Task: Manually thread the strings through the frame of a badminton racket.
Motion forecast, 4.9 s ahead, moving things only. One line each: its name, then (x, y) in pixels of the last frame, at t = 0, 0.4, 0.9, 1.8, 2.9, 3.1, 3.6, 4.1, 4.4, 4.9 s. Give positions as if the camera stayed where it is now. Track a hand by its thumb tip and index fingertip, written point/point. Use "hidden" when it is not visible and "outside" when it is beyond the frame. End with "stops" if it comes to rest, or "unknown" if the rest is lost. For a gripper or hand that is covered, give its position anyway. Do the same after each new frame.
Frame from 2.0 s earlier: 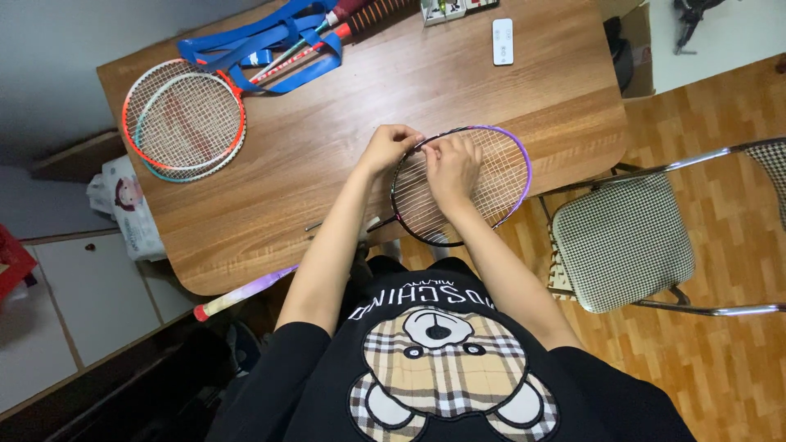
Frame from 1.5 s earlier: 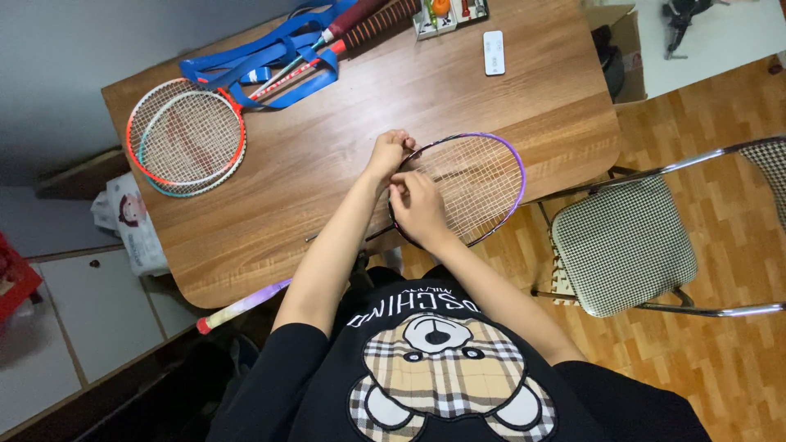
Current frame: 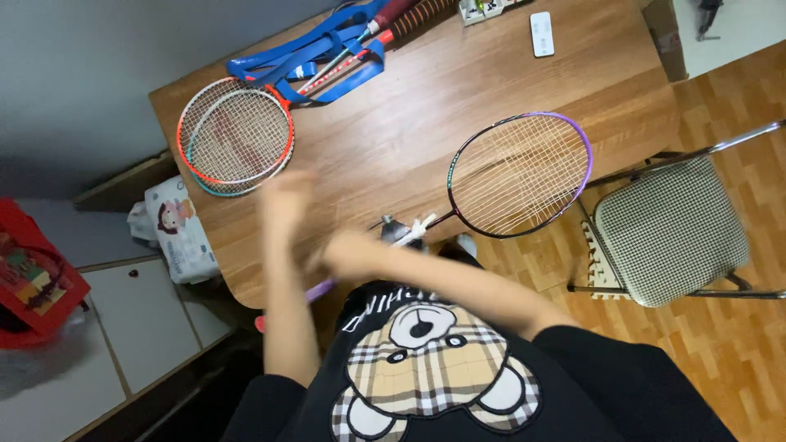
thin pale racket string: (322, 221) (328, 151) (405, 181) (432, 127) (360, 150) (360, 153) (362, 148) stops
left hand: (307, 186)/(313, 176) (185, 181)/(190, 171) (401, 146)/(407, 144) (418, 125)/(432, 118) (440, 122)/(444, 129) (443, 124)/(447, 131) (450, 129)/(452, 135) (440, 122)/(446, 130) (443, 124)/(448, 132) (442, 124)/(442, 138)
right hand: (333, 272)/(310, 269) (383, 152)/(384, 143) (412, 146)/(407, 166) (447, 118)/(447, 128) (464, 80)/(459, 92) stops

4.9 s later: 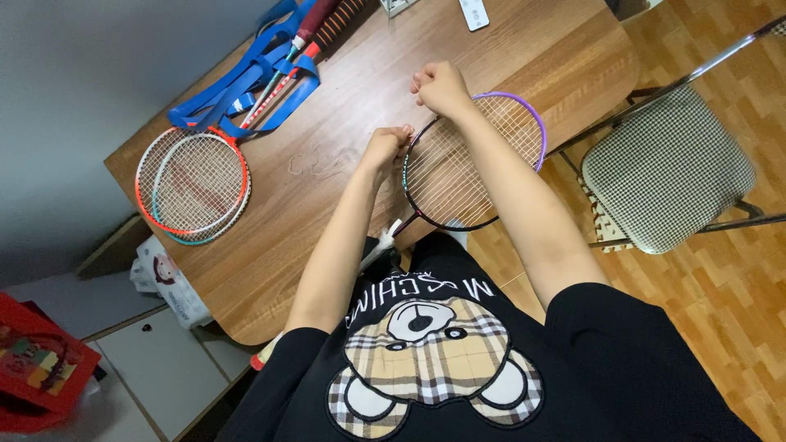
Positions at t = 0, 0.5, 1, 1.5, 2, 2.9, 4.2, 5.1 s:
thin pale racket string: (332, 163) (332, 164) (330, 163) (331, 168) (349, 168) (483, 213) (489, 215) (484, 229)
left hand: (409, 125)/(413, 139) (412, 125)/(414, 141) (416, 128)/(416, 142) (416, 144)/(419, 135) (420, 156)/(417, 155) (480, 234)/(486, 229) (489, 218)/(499, 217) (472, 245)/(477, 240)
right hand: (416, 73)/(415, 89) (415, 74)/(415, 88) (414, 73)/(415, 87) (416, 75)/(416, 89) (413, 93)/(416, 100) (484, 205)/(484, 200) (492, 214)/(491, 211) (596, 233)/(604, 235)

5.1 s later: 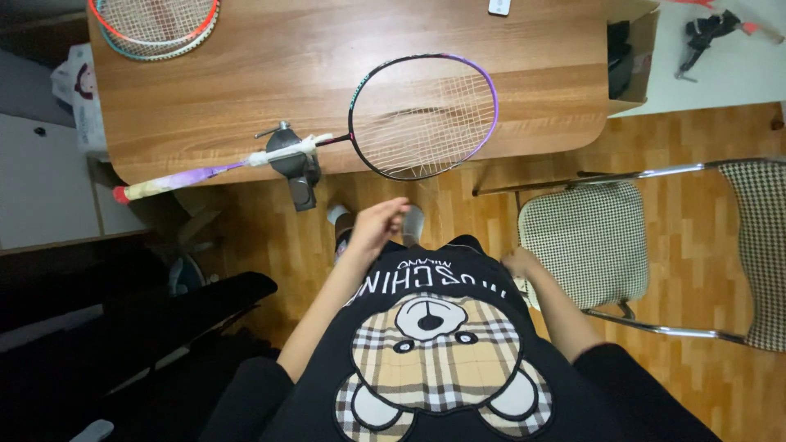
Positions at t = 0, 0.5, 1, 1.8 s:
thin pale racket string: (415, 196) (405, 191) (418, 193) (404, 235)
left hand: (395, 199)/(402, 198) (403, 202)/(404, 193) (413, 201)/(418, 197) (385, 230)/(387, 228)
right hand: (500, 256)/(505, 262) (422, 189)/(425, 182) (545, 250)/(546, 260) (473, 215)/(468, 223)

